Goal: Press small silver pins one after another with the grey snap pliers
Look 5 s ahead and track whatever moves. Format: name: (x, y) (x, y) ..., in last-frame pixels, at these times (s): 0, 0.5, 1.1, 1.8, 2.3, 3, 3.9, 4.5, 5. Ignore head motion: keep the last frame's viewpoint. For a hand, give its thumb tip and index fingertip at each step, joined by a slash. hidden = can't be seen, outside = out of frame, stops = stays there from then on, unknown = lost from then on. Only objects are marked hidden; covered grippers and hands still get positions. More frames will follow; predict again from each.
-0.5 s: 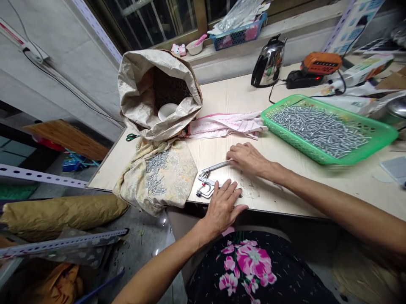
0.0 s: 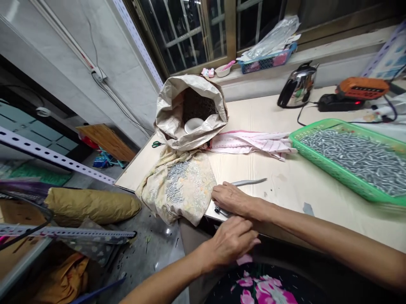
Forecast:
grey snap pliers: (233, 194) (232, 200) (233, 200) (233, 202) (232, 201) (237, 201) (250, 193) (230, 190) (236, 191)
small silver pin: hidden hidden (216, 202) (221, 209) (222, 209) hidden hidden hidden hidden
left hand: (256, 239)/(252, 233) (186, 173)/(188, 174) (216, 200)/(215, 202) (224, 207)/(218, 212) (224, 208)/(217, 214) (242, 210)/(240, 195) (253, 195)/(251, 193) (272, 229)/(268, 209) (274, 234)/(264, 213)
right hand: (216, 197)/(216, 200) (320, 168)/(312, 164) (249, 206)/(250, 212) (246, 211)/(249, 204) (248, 213)/(244, 183) (248, 211)/(245, 189) (259, 195)/(261, 193) (256, 176)/(254, 174) (220, 192)/(218, 195)

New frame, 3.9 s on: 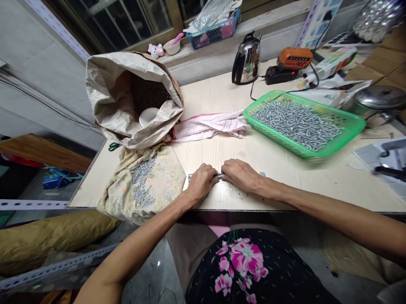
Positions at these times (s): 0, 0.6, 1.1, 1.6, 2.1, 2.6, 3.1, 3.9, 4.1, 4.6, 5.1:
grey snap pliers: (218, 176) (200, 178) (206, 178) (202, 183) (201, 181) (205, 184) (204, 183) (205, 184) (209, 185) (217, 179) (203, 183)
small silver pin: hidden hidden hidden hidden (161, 179) (194, 192) (195, 192) (196, 195) hidden hidden hidden
left hand: (219, 179)/(217, 177) (236, 206)/(232, 188) (238, 209)/(230, 191) (153, 177)/(155, 178) (160, 178)/(163, 179) (194, 191)/(194, 193) (196, 191)/(195, 197) (198, 190)/(195, 191) (215, 191)/(212, 173) (219, 183)/(217, 180) (232, 202)/(232, 186)
right hand: (223, 177)/(226, 174) (219, 160)/(217, 158) (187, 185)/(186, 188) (269, 133)/(262, 122) (212, 186)/(213, 188) (218, 187)/(219, 191) (219, 184)/(220, 187) (217, 188)/(215, 173) (220, 191)/(216, 171) (225, 179)/(226, 181) (227, 167)/(227, 166)

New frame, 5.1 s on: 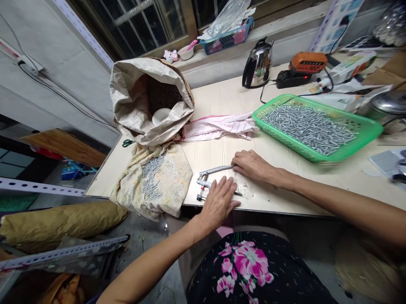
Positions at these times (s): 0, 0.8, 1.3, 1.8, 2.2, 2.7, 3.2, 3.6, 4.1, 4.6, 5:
grey snap pliers: (209, 182) (214, 181) (216, 186) (213, 185) (211, 186) (211, 187) (212, 188) (212, 186) (226, 179) (209, 178) (207, 181)
small silver pin: hidden hidden hidden (176, 178) (201, 192) (201, 195) (202, 197) hidden hidden hidden hidden
left hand: (237, 200)/(238, 185) (241, 207)/(238, 190) (160, 172)/(161, 174) (174, 177)/(175, 177) (201, 191)/(200, 193) (203, 195)/(200, 199) (206, 197)/(200, 200) (213, 193)/(210, 183) (228, 186)/(228, 177) (231, 191)/(231, 178) (243, 206)/(237, 186)
right hand: (233, 167)/(234, 166) (197, 181)/(197, 183) unknown

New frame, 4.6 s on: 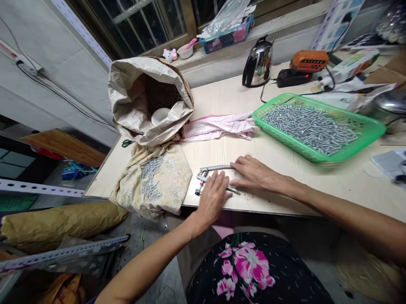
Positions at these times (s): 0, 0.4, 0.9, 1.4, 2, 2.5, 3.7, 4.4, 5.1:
grey snap pliers: (208, 178) (206, 181) (208, 182) (208, 182) (209, 183) (209, 186) (221, 181) (214, 177) (215, 182)
small silver pin: hidden hidden hidden (173, 182) (199, 190) (200, 196) hidden hidden hidden
left hand: (231, 191)/(231, 178) (243, 206)/(237, 187) (163, 190)/(165, 189) (170, 181)/(172, 182) (200, 188)/(198, 193) (207, 197)/(195, 199) (223, 193)/(225, 174) (230, 189)/(229, 176) (246, 209)/(240, 190)
right hand: (231, 180)/(232, 171) (219, 165)/(219, 164) (193, 182)/(192, 184) (250, 150)/(251, 146) (225, 184)/(226, 190) (221, 191)/(223, 182) (230, 193)/(226, 173) (231, 176)/(231, 171) (205, 194)/(206, 195)

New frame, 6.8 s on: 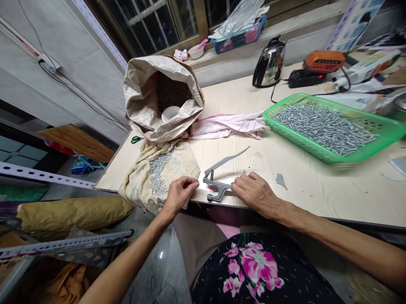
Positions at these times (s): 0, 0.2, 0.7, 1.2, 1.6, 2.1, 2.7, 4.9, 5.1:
grey snap pliers: (220, 185) (220, 185) (219, 186) (220, 185) (223, 184) (237, 180) (220, 178) (218, 183) (216, 185)
small silver pin: (199, 184) (210, 191) (211, 193) (211, 193) hidden hidden hidden hidden hidden
left hand: (196, 182)/(196, 182) (210, 189)/(209, 191) (213, 191)/(210, 197) (213, 191)/(209, 199) (226, 191)/(224, 178) (238, 187)/(238, 178) (241, 191)/(243, 177) unknown
right hand: (236, 185)/(237, 191) (235, 185)/(236, 192) (234, 187)/(236, 188) (236, 192)/(231, 167) (236, 190)/(230, 168) (245, 186)/(245, 181) (243, 182)/(241, 169) (226, 189)/(230, 187) (227, 187)/(229, 188)

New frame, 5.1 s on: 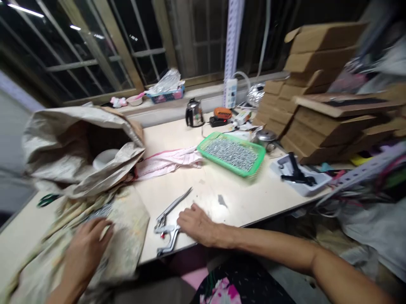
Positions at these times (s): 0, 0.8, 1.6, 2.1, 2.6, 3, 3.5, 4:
grey snap pliers: (172, 228) (169, 231) (171, 229) (171, 228) (172, 228) (181, 223) (186, 211) (171, 222)
left hand: (114, 225)/(113, 225) (157, 241)/(158, 245) (164, 242)/(159, 253) (163, 241)/(157, 254) (163, 241)/(157, 253) (183, 233)/(179, 215) (187, 212)/(185, 214) (207, 239)/(201, 219)
right hand: (182, 227)/(184, 226) (179, 224)/(183, 229) (180, 225)/(183, 229) (189, 227)/(180, 196) (193, 226)/(182, 206) (191, 227)/(179, 206) (190, 211)/(193, 214) (191, 193)/(193, 193)

